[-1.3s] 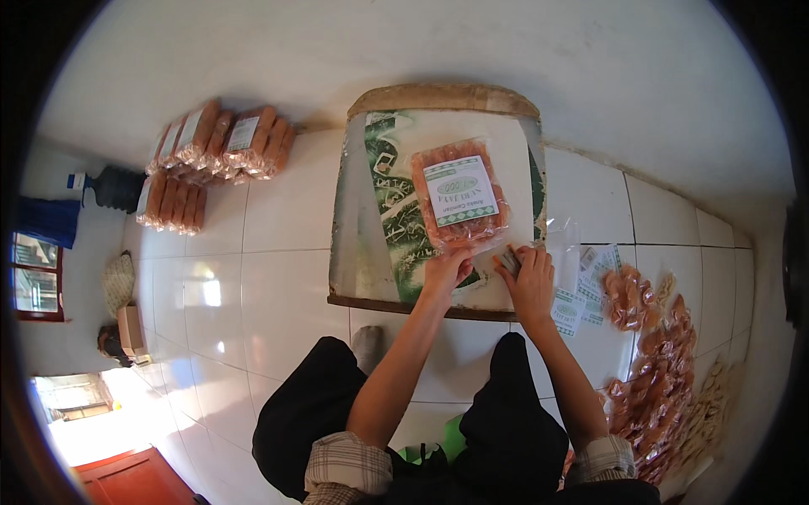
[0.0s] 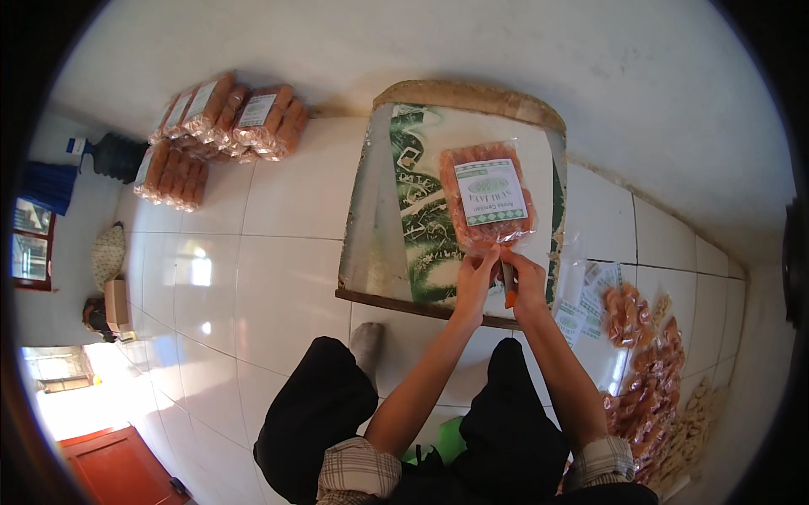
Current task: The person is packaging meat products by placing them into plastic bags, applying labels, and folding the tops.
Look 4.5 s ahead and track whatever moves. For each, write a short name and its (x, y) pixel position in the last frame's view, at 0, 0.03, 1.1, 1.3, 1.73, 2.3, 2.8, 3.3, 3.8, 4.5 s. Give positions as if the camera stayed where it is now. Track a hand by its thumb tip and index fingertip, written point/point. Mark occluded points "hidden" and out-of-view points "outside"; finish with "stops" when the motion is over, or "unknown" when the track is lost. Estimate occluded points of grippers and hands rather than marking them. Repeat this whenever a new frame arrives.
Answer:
labeled plastic bag of meat: (488, 196) (488, 197) (486, 199) (489, 197) (476, 220) (475, 186) (471, 172) (470, 175) (472, 175) (459, 249)
orange and metal stapler: (509, 283) (510, 283) (529, 271) (527, 268) (529, 273) (533, 281) (533, 281) (533, 281) (533, 281) hidden
left hand: (497, 247)/(498, 251) (498, 246)/(501, 250) (489, 254)/(492, 253) (484, 249)/(484, 249) (462, 264)/(461, 274) (462, 193)/(460, 179) (455, 170)/(453, 159) (458, 175)/(454, 165) (457, 172)/(456, 165) (429, 246)/(413, 222)
right hand: (505, 251)/(499, 254) (505, 252)/(499, 254) (511, 262)/(517, 259) (513, 270)/(528, 253) (495, 276)/(492, 268) (487, 186)/(485, 174) (485, 173)/(483, 160) (481, 172)/(480, 160) (482, 173)/(481, 162) (482, 241)/(492, 219)

